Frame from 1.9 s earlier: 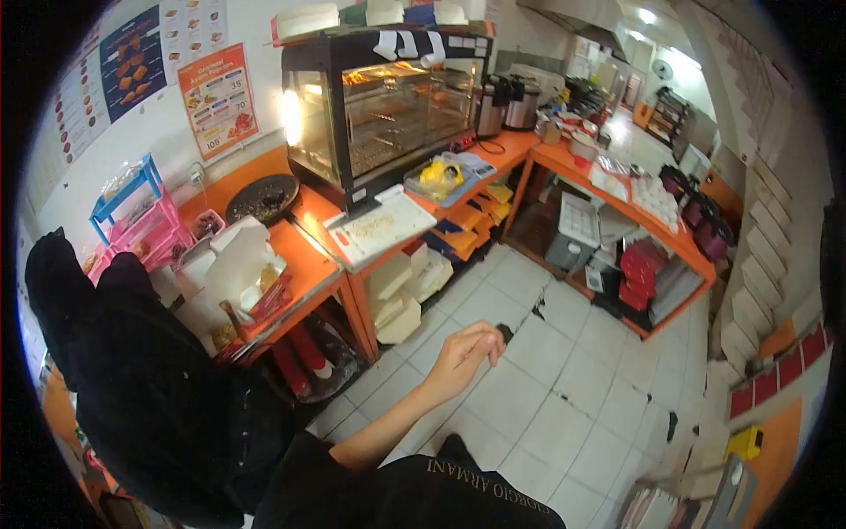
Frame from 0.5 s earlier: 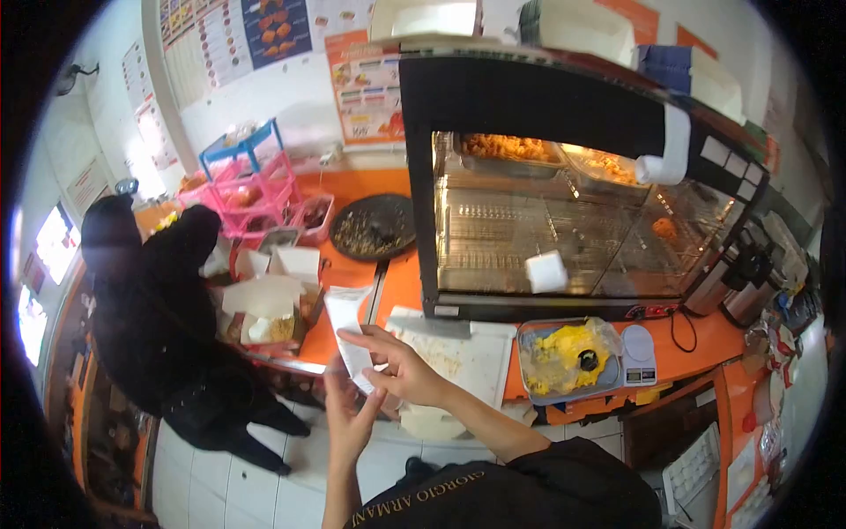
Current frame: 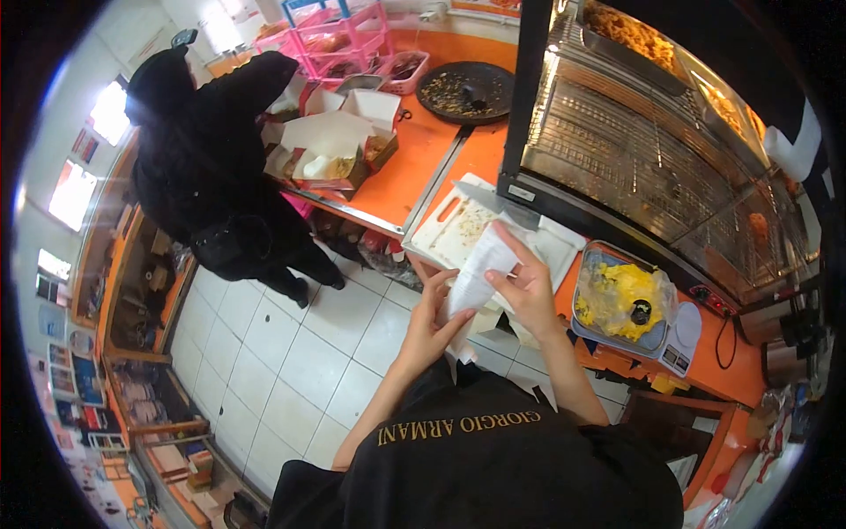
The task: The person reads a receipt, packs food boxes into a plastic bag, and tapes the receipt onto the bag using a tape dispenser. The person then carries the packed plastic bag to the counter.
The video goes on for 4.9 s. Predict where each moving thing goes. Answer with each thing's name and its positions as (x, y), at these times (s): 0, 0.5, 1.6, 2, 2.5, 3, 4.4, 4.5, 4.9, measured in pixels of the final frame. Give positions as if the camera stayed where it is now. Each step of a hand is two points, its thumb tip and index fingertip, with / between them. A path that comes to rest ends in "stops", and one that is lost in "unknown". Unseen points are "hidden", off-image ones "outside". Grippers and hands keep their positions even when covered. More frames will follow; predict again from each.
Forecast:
long white paper receipt: (478, 275) (489, 289) (189, 360) (141, 338) (126, 263) (143, 177) (168, 152) (172, 151) (174, 149)
left hand: (471, 313)/(454, 272) (480, 331)/(462, 297) (248, 332)/(236, 323) (183, 322)/(191, 304) (144, 262)/(151, 247) (157, 197)/(160, 191) (183, 156)/(189, 155) (186, 153)/(194, 151) (188, 152)/(195, 149)
right hand: (487, 277)/(492, 230) (497, 292)/(522, 216) (232, 326)/(234, 321) (164, 308)/(166, 281) (180, 270)/(184, 274) (189, 180)/(189, 189) (197, 139)/(200, 142) stops

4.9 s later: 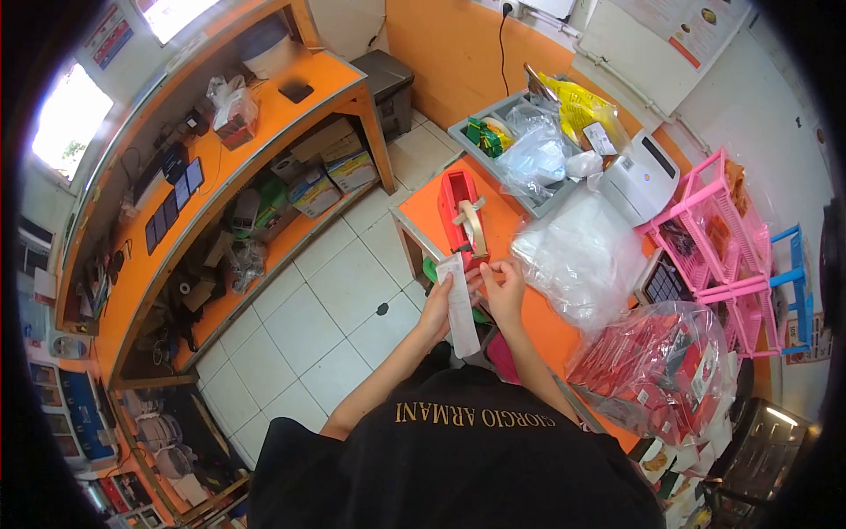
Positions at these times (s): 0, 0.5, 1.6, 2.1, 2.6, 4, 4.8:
long white paper receipt: (459, 305) (439, 235) (431, 189) (432, 188) (433, 189) stops
left hand: (449, 273)/(464, 265) (443, 219)/(449, 207) (442, 203)/(430, 183) (444, 204)/(434, 190) (446, 204)/(437, 192) (439, 204)/(439, 194) (438, 204)/(442, 191)
right hand: (485, 265)/(490, 270) (486, 259)/(488, 267) (474, 235)/(488, 237) (486, 254)/(488, 262) (480, 265)/(487, 272) (485, 264)/(488, 272) (492, 279)/(490, 283)

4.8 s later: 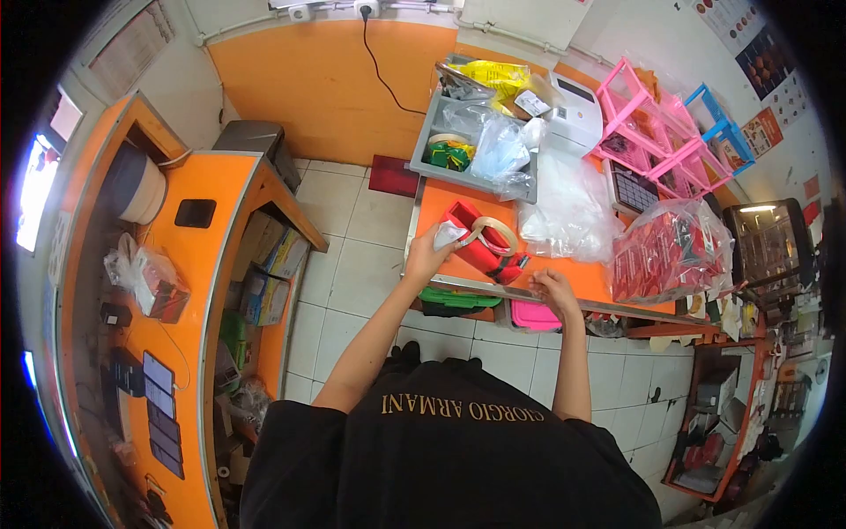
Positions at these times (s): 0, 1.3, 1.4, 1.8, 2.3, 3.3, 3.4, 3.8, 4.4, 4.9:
long white paper receipt: (448, 235) (449, 233) (450, 232) (450, 232) (450, 234) (451, 230) (450, 231) (453, 234) (410, 225) (410, 225)
left hand: (459, 245)/(449, 230) (460, 245)/(449, 232) (460, 245)/(449, 231) (460, 244)/(449, 230) (459, 244)/(448, 231) (459, 242)/(448, 230) (459, 243)/(448, 232) (460, 243)/(448, 226) (460, 236)/(499, 230) (457, 235)/(495, 231)
right hand: (537, 275)/(536, 279) (498, 247)/(506, 256) (509, 248)/(517, 256) (537, 268)/(542, 277) (527, 269)/(534, 272) (532, 263)/(532, 272) (530, 263)/(529, 271) (530, 264)/(527, 270) (526, 265)/(526, 270) (521, 273)/(525, 276)

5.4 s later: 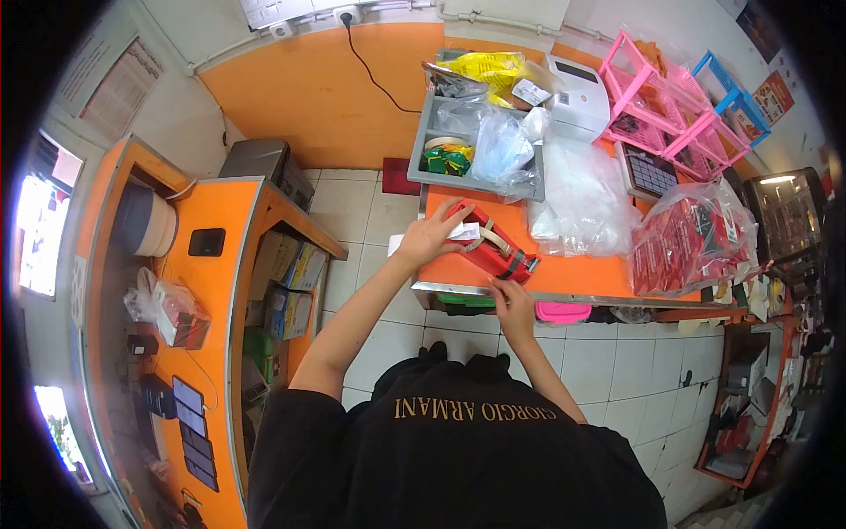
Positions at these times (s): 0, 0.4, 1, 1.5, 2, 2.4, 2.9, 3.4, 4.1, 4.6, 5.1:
long white paper receipt: (449, 234) (454, 234) (455, 230) (453, 230) (455, 227) (453, 226) (409, 274) (483, 285) (612, 180) stops
left hand: (461, 250)/(472, 207) (460, 250)/(466, 206) (456, 250)/(468, 207) (454, 247)/(468, 208) (451, 246)/(468, 209) (452, 246)/(469, 208) (407, 255)/(422, 253) (491, 262)/(497, 258) (689, 197)/(679, 191) (751, 249)/(747, 232) (749, 243)/(749, 229)
right hand: (495, 289)/(496, 286) (460, 252)/(468, 240) (462, 246)/(480, 231) (463, 250)/(480, 239) (474, 254)/(492, 245) (488, 265)/(510, 252) (524, 275)/(532, 266) (519, 321)/(515, 311) (756, 231)/(759, 226) (763, 230)/(763, 224) (746, 168)/(742, 168)

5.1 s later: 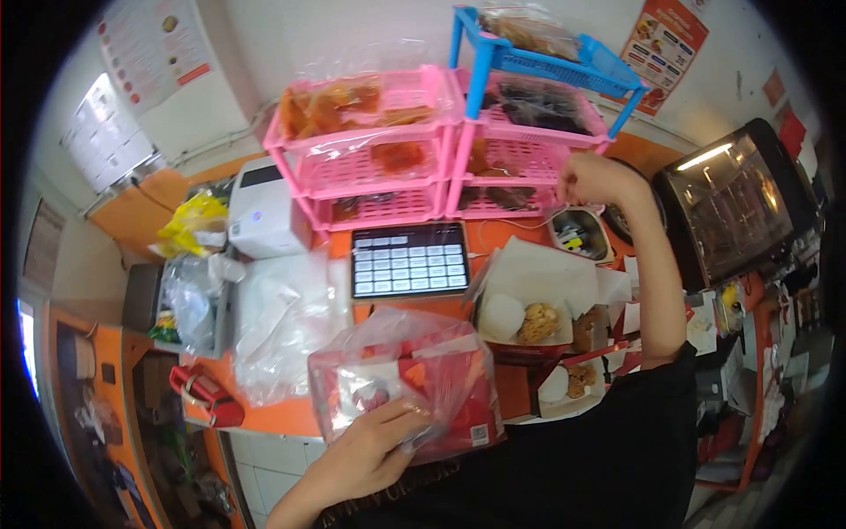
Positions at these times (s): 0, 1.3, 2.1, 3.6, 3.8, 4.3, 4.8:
left hand: (415, 452)/(432, 419) (385, 479)/(372, 446) (422, 421)/(425, 397) (414, 405)/(405, 400) (404, 404)/(403, 398) (405, 419)/(394, 407) (434, 436)/(416, 411)
right hand: (573, 194)/(565, 197) (468, 414)/(446, 394) (433, 412)/(394, 390) (428, 439)/(417, 426) (426, 447)/(416, 437) (420, 429)/(422, 402) (432, 414)/(447, 390)

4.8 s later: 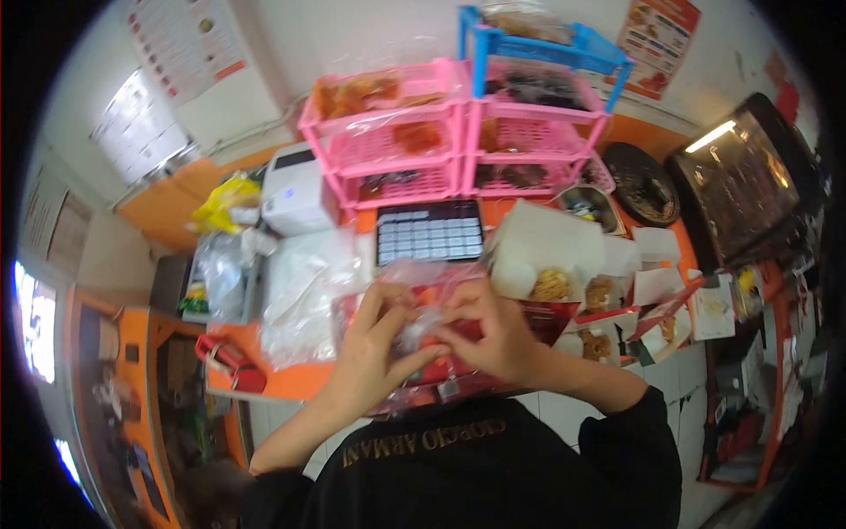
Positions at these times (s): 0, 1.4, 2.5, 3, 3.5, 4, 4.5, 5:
clear plastic bag of red food boxes: (420, 333) (434, 325) (416, 356) (417, 375) (409, 367) stops
left hand: (441, 347)/(424, 319) (420, 325)/(434, 318) (389, 353)/(388, 341) (383, 349)/(383, 322) (420, 320)/(388, 292) (418, 324)/(423, 312) (418, 327)/(414, 298) (418, 333)/(415, 303)
right hand: (441, 333)/(454, 305) (617, 199)/(615, 200) (456, 337)/(453, 328) (475, 323)/(470, 316) (445, 318)/(444, 300) (450, 316)/(448, 300) (444, 326)/(438, 313) (448, 323)/(439, 308)

